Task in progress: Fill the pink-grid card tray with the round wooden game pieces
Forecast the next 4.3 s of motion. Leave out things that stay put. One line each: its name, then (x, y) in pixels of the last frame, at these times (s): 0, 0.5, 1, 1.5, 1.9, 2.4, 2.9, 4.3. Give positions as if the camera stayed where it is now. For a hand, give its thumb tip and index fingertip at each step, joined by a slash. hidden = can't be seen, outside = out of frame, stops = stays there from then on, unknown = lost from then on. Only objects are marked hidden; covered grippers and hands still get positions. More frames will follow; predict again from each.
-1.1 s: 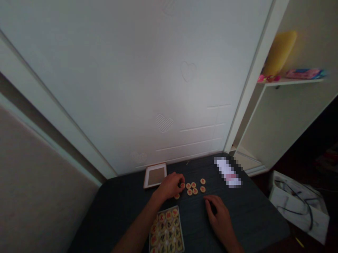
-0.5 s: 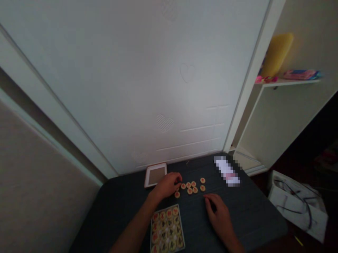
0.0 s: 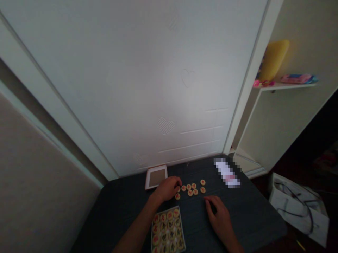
left hand: (178, 188)/(181, 187) (177, 195)/(176, 195) (180, 187)/(181, 188) (189, 186)/(192, 186) (189, 185)/(192, 184) (192, 183)/(192, 182) (193, 181)/(192, 182) (177, 190)/(180, 190)
right hand: (207, 202)/(204, 200) (207, 202)/(204, 200) (207, 201)/(204, 199) (198, 204)/(190, 195) (197, 204)/(190, 193) (198, 204)/(191, 193) (198, 204)/(191, 193) (205, 188)/(200, 183)

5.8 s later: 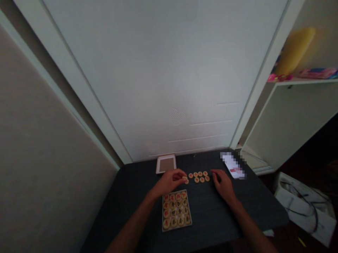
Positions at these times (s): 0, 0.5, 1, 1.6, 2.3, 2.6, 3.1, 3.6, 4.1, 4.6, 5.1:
round wooden game piece: (185, 179) (191, 178) (191, 194) (176, 204) (173, 204) (171, 206) (173, 203) stops
left hand: (187, 180)/(187, 179) (192, 180)/(194, 175) (191, 197)/(196, 191) (165, 207)/(167, 203) (165, 209)/(167, 206) (165, 209)/(167, 205) (167, 214)/(171, 206) (167, 213)/(173, 204) (168, 218)/(172, 205) (171, 199)/(175, 191) (187, 182)/(187, 179)
right hand: (214, 174)/(210, 172) (197, 183)/(196, 177) (191, 195)/(192, 192) (178, 205)/(175, 202) (176, 205)/(172, 204) (177, 208)/(171, 207) (186, 211)/(178, 207) (198, 206)/(193, 201) (191, 215)/(186, 208) (207, 188)/(204, 184) (201, 192)/(197, 182)

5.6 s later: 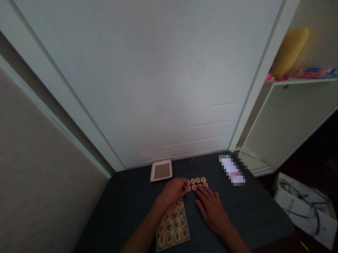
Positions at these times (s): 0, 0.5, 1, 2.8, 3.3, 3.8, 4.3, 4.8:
left hand: (187, 192)/(187, 189) (189, 190)/(188, 185) (188, 183)/(190, 183) (194, 181)/(194, 177) (194, 181)/(194, 177) (189, 187)/(191, 180) (188, 195)/(193, 179) (188, 192)/(190, 179)
right hand: (199, 203)/(194, 190) (202, 199)/(198, 189) (204, 198)/(199, 188) (206, 195)/(202, 186) (206, 196)/(203, 186) (206, 197)/(201, 188) (209, 192)/(206, 185) (202, 193)/(202, 181)

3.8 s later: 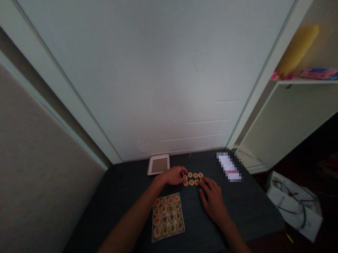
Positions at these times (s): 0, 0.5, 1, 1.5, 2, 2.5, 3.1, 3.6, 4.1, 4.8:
round wooden game piece: (200, 175) (200, 175) (200, 175) (200, 175) (201, 173) (203, 171) (201, 188) (203, 173) hidden hidden
left hand: (186, 181)/(188, 175) (185, 189)/(191, 174) (185, 187)/(187, 174) (180, 187)/(183, 177) (149, 212)/(148, 202) (154, 219)/(152, 205) (164, 239)/(164, 212) (160, 235)/(163, 212) (159, 237)/(158, 212) (160, 235)/(159, 212)
right hand: (202, 191)/(198, 183) (206, 187)/(203, 180) (199, 188)/(199, 176) (201, 182)/(200, 173) (201, 172)/(200, 172) (202, 171)/(202, 170) (201, 190)/(198, 186) (203, 172)/(203, 172) (186, 179)/(185, 177) (185, 177)/(184, 177)

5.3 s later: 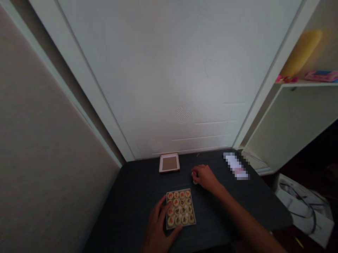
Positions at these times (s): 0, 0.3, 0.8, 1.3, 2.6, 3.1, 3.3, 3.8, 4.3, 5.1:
round wooden game piece: (194, 174) (200, 178) (185, 205) (182, 202) (182, 201) (182, 201) (182, 202) hidden hidden hidden
left hand: (175, 225)/(172, 204) (175, 222)/(171, 205) (172, 214)/(171, 200) (175, 204)/(179, 201) (180, 205)/(183, 201) (181, 205)/(183, 201) (182, 205)/(183, 200) (186, 188)/(188, 185) (197, 184)/(198, 181) (198, 192)/(198, 188)
right hand: (194, 174)/(192, 173) (200, 180)/(197, 179) (187, 210)/(183, 204) (185, 208)/(181, 207) (195, 208)/(185, 204) (195, 208)/(185, 202) (195, 208)/(185, 203) (204, 199)/(199, 195) (213, 192)/(210, 189) (200, 189)/(200, 190)

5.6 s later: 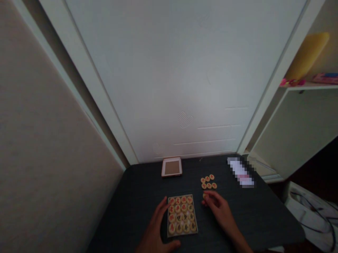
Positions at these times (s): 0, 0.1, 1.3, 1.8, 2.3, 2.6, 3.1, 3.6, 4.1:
round wooden game piece: (205, 196) (204, 197) (205, 197) (205, 198) (206, 196) (204, 199) (197, 202) stops
square tray of game pieces: (182, 214) (182, 214) (186, 208) stops
left hand: (172, 244)/(170, 205) (174, 239)/(171, 204) (181, 203)/(182, 193) (180, 202)/(180, 192) (178, 200)/(179, 194) (189, 203)/(190, 198) (198, 203)/(198, 202) (199, 206)/(199, 200) (197, 203)/(199, 201)
right hand: (206, 198)/(204, 194) (204, 200)/(202, 195) (205, 200)/(203, 195) (207, 197)/(204, 195) (208, 199)/(206, 192) (204, 200)/(201, 196) (201, 205)/(195, 198) (201, 204)/(197, 199) (200, 204)/(197, 200)

